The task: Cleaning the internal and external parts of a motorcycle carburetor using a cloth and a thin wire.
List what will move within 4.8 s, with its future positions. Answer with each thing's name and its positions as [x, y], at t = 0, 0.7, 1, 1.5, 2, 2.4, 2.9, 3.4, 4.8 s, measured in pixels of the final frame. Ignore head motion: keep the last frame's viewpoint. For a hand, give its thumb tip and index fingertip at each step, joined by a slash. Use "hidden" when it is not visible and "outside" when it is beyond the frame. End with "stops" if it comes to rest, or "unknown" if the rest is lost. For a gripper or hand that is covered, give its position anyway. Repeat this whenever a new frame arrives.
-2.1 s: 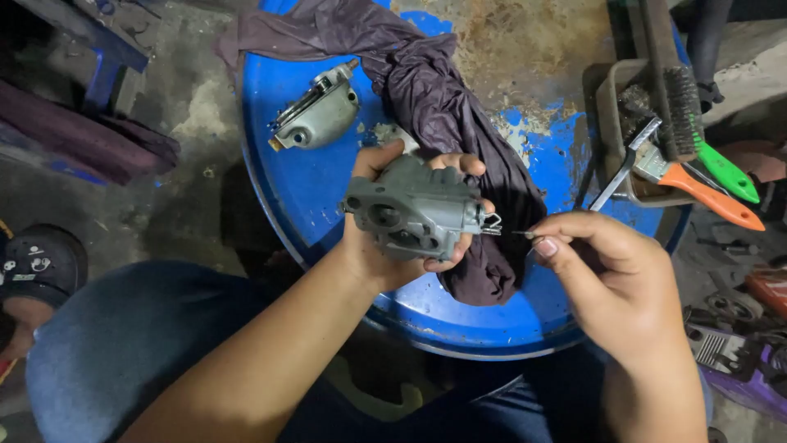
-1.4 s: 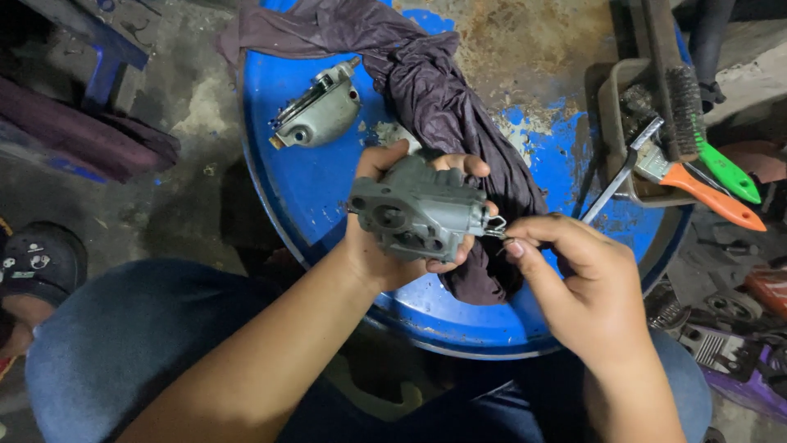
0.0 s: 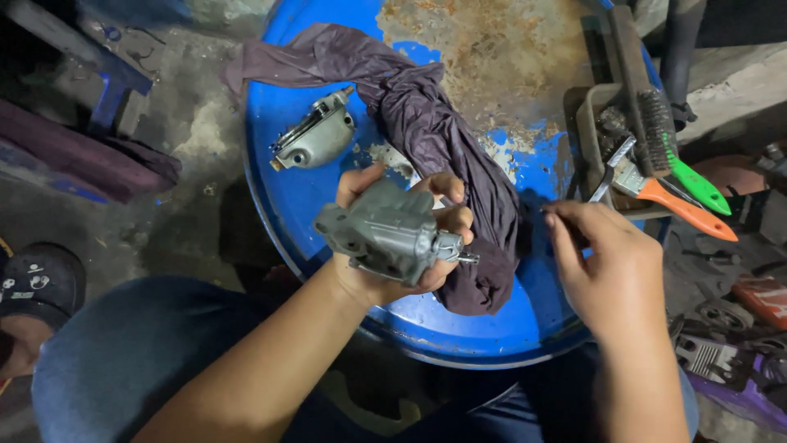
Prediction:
grey carburetor body: [387, 234] [396, 226] [409, 229] [405, 238] [405, 231] [396, 222] [412, 233] [400, 223] [397, 251]
left hand: [376, 165]/[454, 194] [378, 161]/[437, 188] [394, 169]/[438, 201] [388, 174]/[475, 205] [385, 169]/[465, 200] [378, 161]/[469, 187] [394, 170]/[484, 199] [386, 161]/[472, 189] [392, 181]/[481, 208]
right hand: [554, 220]/[549, 215] [541, 242]/[541, 235] [476, 262]/[488, 239] [511, 244]/[503, 242] [482, 249]/[488, 233] [503, 242]/[490, 232] [479, 253]/[490, 242] [505, 246]/[500, 236] [556, 255]/[549, 240]

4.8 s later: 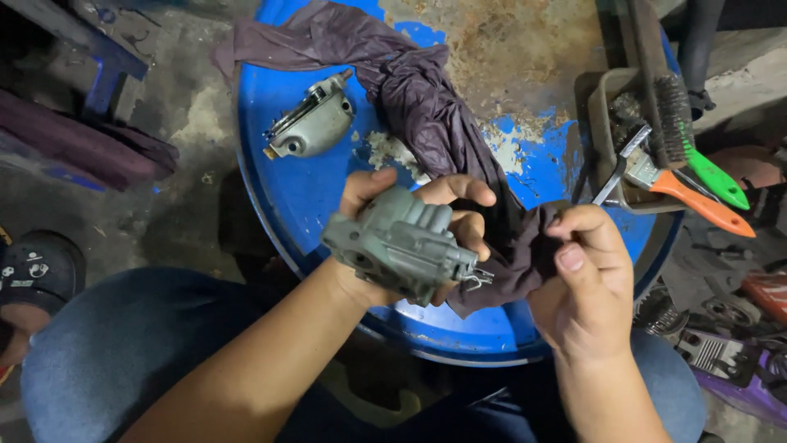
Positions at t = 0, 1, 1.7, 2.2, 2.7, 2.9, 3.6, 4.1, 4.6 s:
grey carburetor body: [396, 246] [391, 231] [386, 223] [387, 224] [393, 229] [387, 227] stops
left hand: [390, 171]/[486, 201] [380, 157]/[475, 180] [373, 152]/[466, 170] [373, 153]/[469, 172] [382, 157]/[474, 178] [376, 155]/[469, 176] [375, 153]/[468, 171] stops
right hand: [565, 252]/[558, 236] [515, 248]/[521, 253] [512, 255]/[527, 248] [571, 215]/[566, 227] [607, 257]/[605, 253] [582, 275]/[582, 271] [498, 260]/[527, 238] [473, 275]/[477, 238] [552, 246]/[548, 220]

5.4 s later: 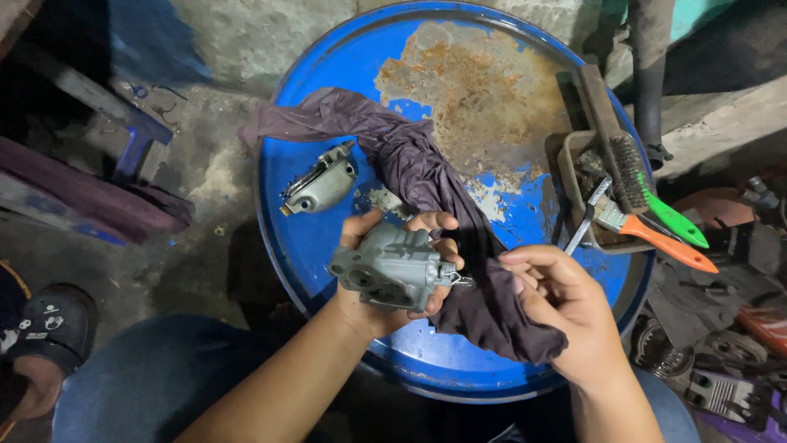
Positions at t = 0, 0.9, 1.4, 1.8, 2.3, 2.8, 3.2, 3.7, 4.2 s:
grey carburetor body: [389, 267] [390, 266] [392, 266] [393, 266] [402, 275] [400, 284] [380, 264] [383, 266] [385, 268]
left hand: [378, 209]/[453, 225] [382, 209]/[455, 223] [385, 209]/[456, 224] [383, 208]/[454, 224] [396, 215]/[468, 234] [397, 221]/[470, 243] [368, 209]/[455, 224] [374, 208]/[460, 226] [377, 210]/[462, 227]
right hand: [516, 283]/[504, 262] [508, 335]/[488, 291] [601, 284]/[611, 290] [576, 291]/[581, 262] [465, 317]/[479, 267] [460, 316]/[460, 286] [560, 234]/[556, 222] [512, 235]/[527, 241] [501, 282]/[506, 277]

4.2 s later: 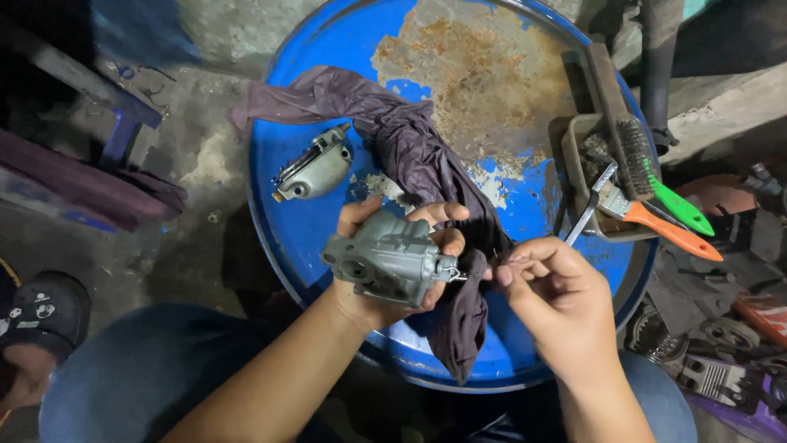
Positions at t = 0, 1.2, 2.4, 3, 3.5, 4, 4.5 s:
grey carburetor body: [384, 258] [397, 264] [388, 267] [398, 271] [401, 265] stops
thin metal wire: [514, 261] [512, 311] [503, 296] [500, 292] [506, 286] stops
left hand: [375, 197]/[464, 215] [390, 203]/[467, 253] [381, 201]/[463, 253] [388, 204]/[470, 251] [389, 202]/[455, 256] [395, 207]/[460, 254] [395, 207]/[458, 251]
right hand: [504, 272]/[510, 267] [512, 312]/[514, 311] [503, 300]/[505, 300] [499, 298]/[497, 291] [508, 289]/[505, 285] [505, 289]/[503, 286] [500, 292]/[500, 285]

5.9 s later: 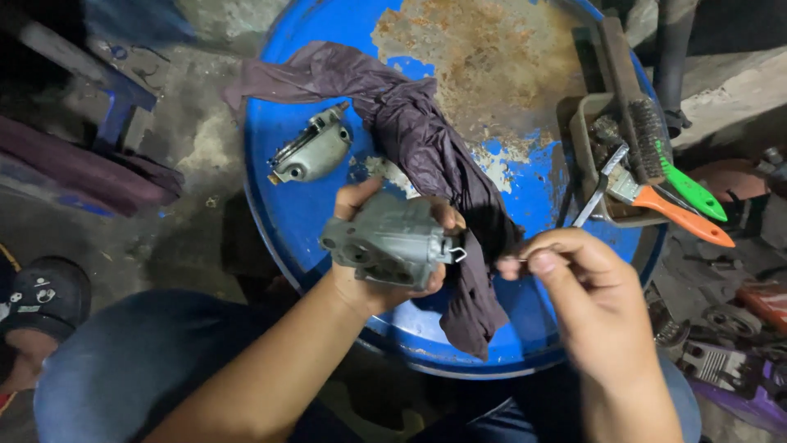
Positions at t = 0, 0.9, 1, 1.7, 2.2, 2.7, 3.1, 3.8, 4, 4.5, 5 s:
grey carburetor body: [385, 242] [381, 239] [384, 240] [385, 247] [389, 250] [396, 255] [398, 250] [400, 255] [400, 254] [397, 250] [393, 247]
thin metal wire: [521, 261] [505, 271] [504, 272] [512, 271] [512, 270] [509, 272] [510, 269] [512, 272] [502, 280] [497, 280] [510, 282]
left hand: [375, 177]/[447, 218] [365, 181]/[459, 213] [366, 182]/[461, 216] [374, 182]/[469, 229] [379, 183]/[474, 231] [388, 186]/[475, 235] [387, 184]/[470, 228] [395, 188]/[477, 234] [395, 186]/[477, 233] [391, 184]/[471, 230] [390, 182]/[474, 228]
right hand: [536, 256]/[523, 264] [532, 281]/[521, 280] [527, 274]/[519, 270] [512, 273]/[504, 277] [513, 272]/[503, 275] [508, 278]/[501, 283] [505, 276]/[501, 274] [509, 281]/[512, 270] [515, 283]/[512, 279] [513, 286]/[505, 286] [517, 286]/[510, 282]

